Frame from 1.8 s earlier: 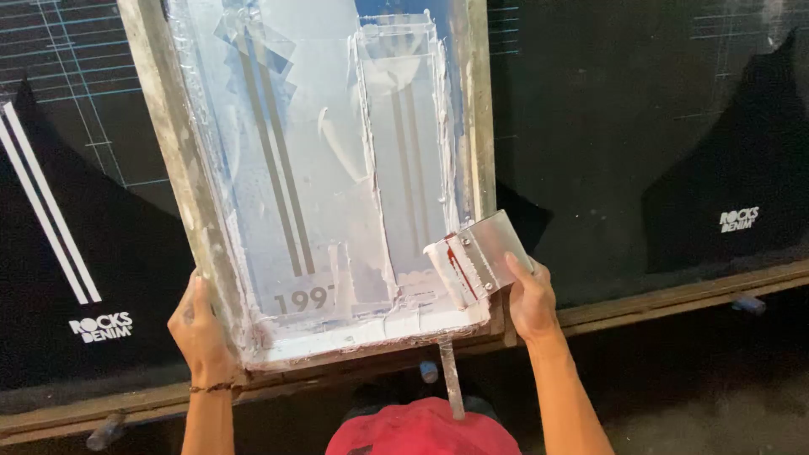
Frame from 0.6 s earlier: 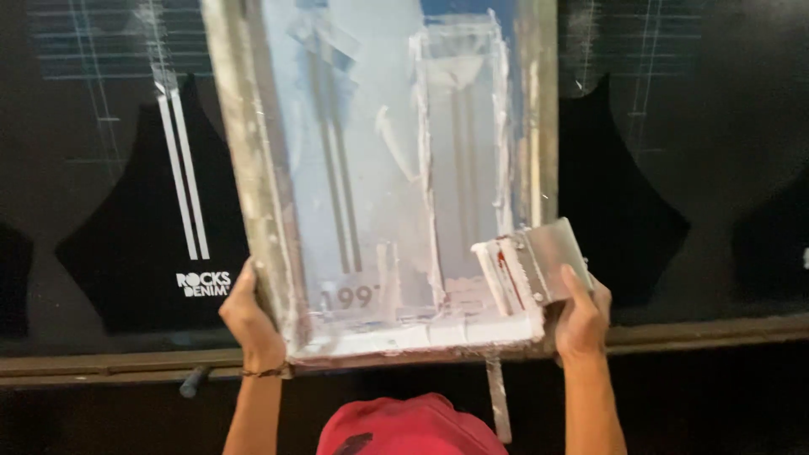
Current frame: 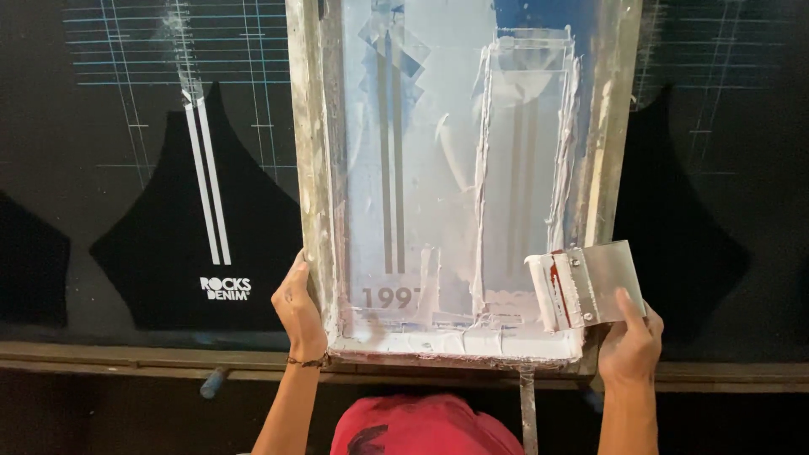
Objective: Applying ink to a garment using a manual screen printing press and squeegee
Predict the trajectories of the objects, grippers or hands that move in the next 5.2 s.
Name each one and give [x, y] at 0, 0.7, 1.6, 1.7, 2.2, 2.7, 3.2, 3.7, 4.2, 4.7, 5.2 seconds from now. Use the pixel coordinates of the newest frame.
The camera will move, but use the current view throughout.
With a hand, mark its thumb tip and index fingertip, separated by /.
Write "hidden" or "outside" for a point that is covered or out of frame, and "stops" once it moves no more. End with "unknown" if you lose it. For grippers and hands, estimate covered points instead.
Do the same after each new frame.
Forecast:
wooden screen printing frame: [455, 162] [453, 166] [461, 182] [461, 180] [464, 181] [462, 182] [463, 184] [453, 168] stops
metal squeegee with red blade: [587, 286] [587, 280] [579, 300] [577, 300] [575, 302] [573, 281] [575, 285] [498, 306] [462, 311] [470, 315] [550, 109]
left hand: [302, 266]/[306, 245] [302, 264]/[307, 248] [308, 264]/[316, 294] [310, 273]/[319, 252] [306, 278]/[308, 254] [311, 252]/[308, 231] [316, 254]/[309, 233] [447, 294]/[439, 273] [443, 318]/[438, 304] [451, 314]/[444, 305] [532, 110]/[521, 107]
right hand: [624, 293]/[625, 283] [620, 283]/[620, 277] [605, 299]/[604, 302] [603, 299]/[603, 302] [601, 300]/[591, 309] [599, 275]/[588, 287] [599, 282]/[588, 289] [503, 320]/[508, 309] [469, 322]/[478, 312] [478, 316]/[495, 310] [568, 110]/[571, 91]

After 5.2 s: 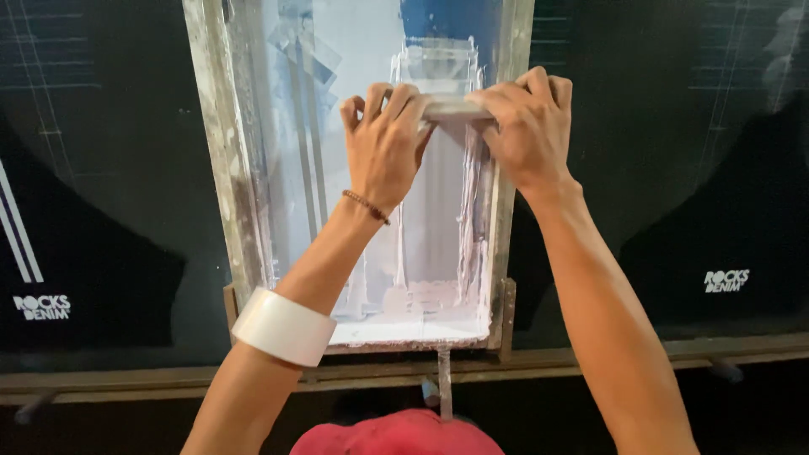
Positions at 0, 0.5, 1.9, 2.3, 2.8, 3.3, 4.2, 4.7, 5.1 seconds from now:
metal squeegee with red blade: [453, 110] [439, 176] [438, 138] [436, 251] [433, 307] [442, 93] [434, 307] [434, 356] [436, 366]
left hand: [435, 111]/[424, 109] [417, 189]/[419, 175] [421, 160]/[419, 143] [419, 275]/[415, 267] [414, 326]/[418, 309] [419, 108]/[416, 94] [415, 335]/[416, 316] [413, 373]/[418, 363] [406, 355]/[400, 335]
right hand: [470, 111]/[472, 93] [459, 196]/[464, 169] [459, 147]/[465, 138] [456, 272]/[459, 255] [452, 316]/[452, 303] [459, 99]/[466, 91] [463, 322]/[454, 307] [460, 368]/[456, 355] [436, 397]/[454, 367]

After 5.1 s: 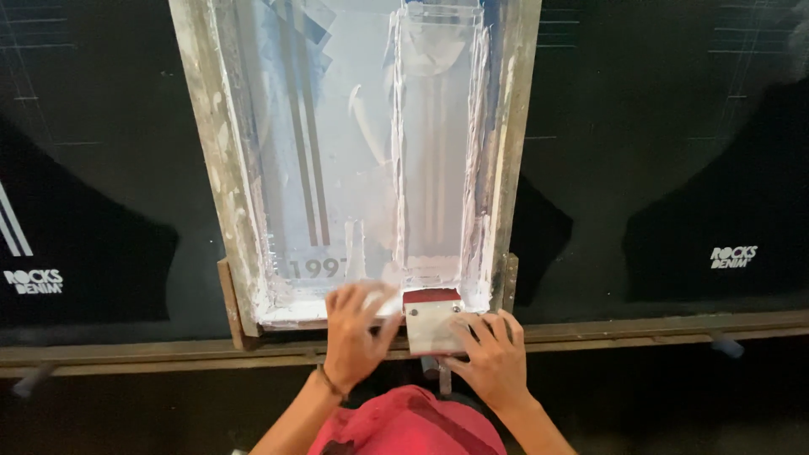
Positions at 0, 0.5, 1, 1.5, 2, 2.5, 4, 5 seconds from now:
wooden screen printing frame: [362, 130] [362, 130] [362, 130] [345, 115] [347, 117] [349, 117] [365, 130] [368, 132]
left hand: [403, 311]/[398, 291] [293, 168]/[281, 136] [250, 157]/[244, 131] [214, 251]/[216, 240] [212, 252]/[226, 249] [200, 248]/[217, 238] [213, 259]/[232, 239] [213, 259]/[223, 239]
right hand: [433, 352]/[452, 324] [328, 406]/[331, 328] [323, 391]/[337, 314] [496, 256]/[496, 236] [504, 254]/[503, 238] [515, 252]/[507, 236] [530, 247]/[517, 231] [520, 245]/[518, 226]

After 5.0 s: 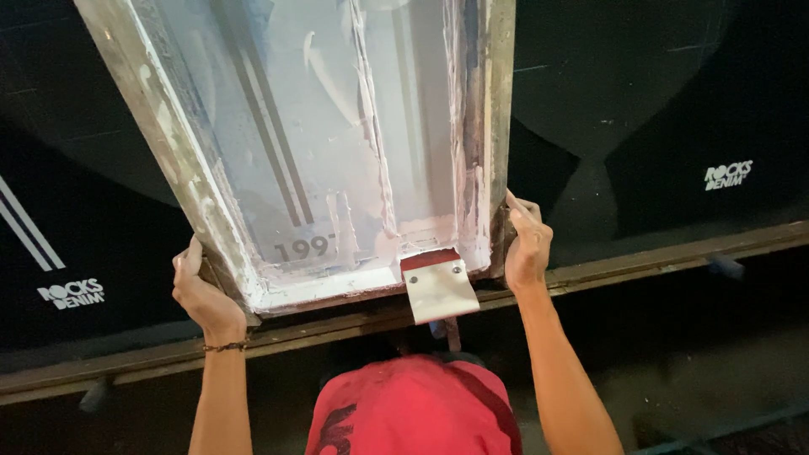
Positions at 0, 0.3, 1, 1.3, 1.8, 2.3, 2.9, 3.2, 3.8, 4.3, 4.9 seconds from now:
metal squeegee with red blade: [439, 286] [439, 286] [418, 271] [419, 251] [418, 253] [420, 118] [430, 108] [427, 226] [416, 39] [414, 144] [420, 265]
left hand: [190, 265]/[197, 242] [190, 262]/[191, 240] [403, 286]/[395, 276] [401, 265]/[394, 251] [396, 261]/[389, 252] [397, 130]/[381, 124] [410, 120]/[401, 106] [405, 248]/[398, 237] [403, 54]/[373, 18] [393, 171]/[382, 158] [407, 287]/[393, 269]
right hand: [512, 211]/[509, 190] [514, 217]/[511, 199] [443, 278]/[451, 268] [438, 258]/[449, 246] [434, 258]/[445, 248] [450, 110]/[473, 107] [460, 117]/[470, 115] [446, 242]/[453, 236] [438, 43]/[458, 34] [436, 160]/[452, 151] [453, 269]/[445, 260]

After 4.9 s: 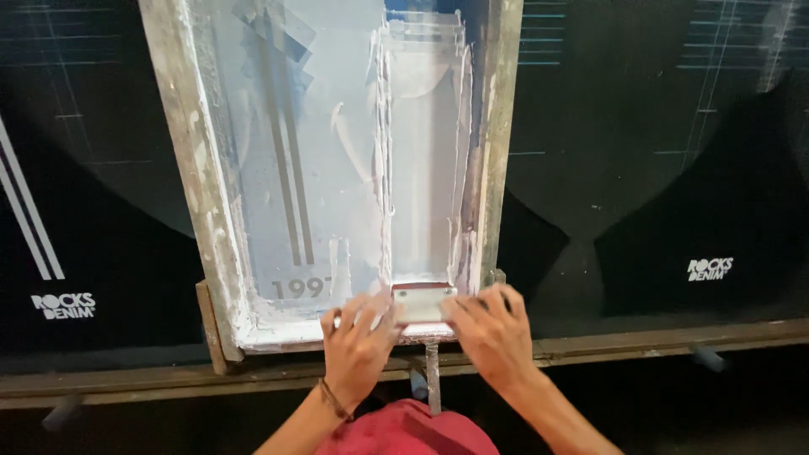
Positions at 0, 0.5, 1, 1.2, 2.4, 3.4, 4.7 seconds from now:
metal squeegee with red blade: [421, 303] [440, 61] [430, 185] [427, 242] [420, 341] stops
left hand: [406, 323]/[396, 304] [423, 78]/[408, 48] [411, 210]/[401, 197] [411, 269]/[400, 255] [400, 372]/[396, 360] [217, 284]/[213, 268] [195, 302]/[195, 277]
right hand: [452, 311]/[445, 301] [451, 67]/[471, 46] [451, 205]/[461, 192] [449, 260]/[457, 252] [439, 362]/[437, 348] [509, 282]/[503, 269] [533, 279]/[503, 255]

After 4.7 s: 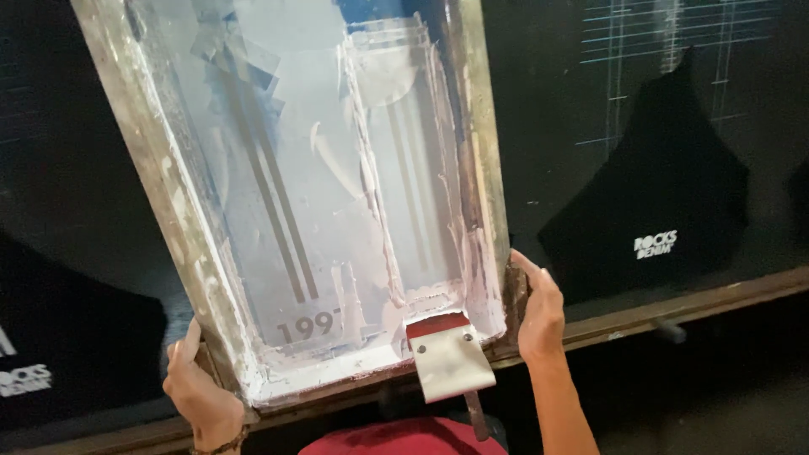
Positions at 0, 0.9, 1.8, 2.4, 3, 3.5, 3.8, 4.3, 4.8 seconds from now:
wooden screen printing frame: [326, 171] [345, 184] [343, 183] [342, 181] stops
metal squeegee with red blade: [449, 358] [449, 358] [449, 358] [449, 358] [449, 358] [449, 358] [449, 358] [436, 343] [454, 293]
left hand: [198, 350]/[194, 324] [197, 342]/[206, 319] [194, 350]/[198, 323] [209, 358]/[201, 330] [184, 279]/[176, 259] [178, 286]/[170, 257] [205, 286]/[168, 266] [421, 380]/[420, 361] [452, 313]/[434, 298]
right hand: [545, 271]/[510, 251] [553, 280]/[515, 256] [536, 293]/[512, 266] [536, 297]/[516, 269] [515, 197]/[496, 173] [509, 200]/[498, 171] [504, 216]/[492, 188] [465, 355]/[455, 340] [485, 295]/[486, 285]

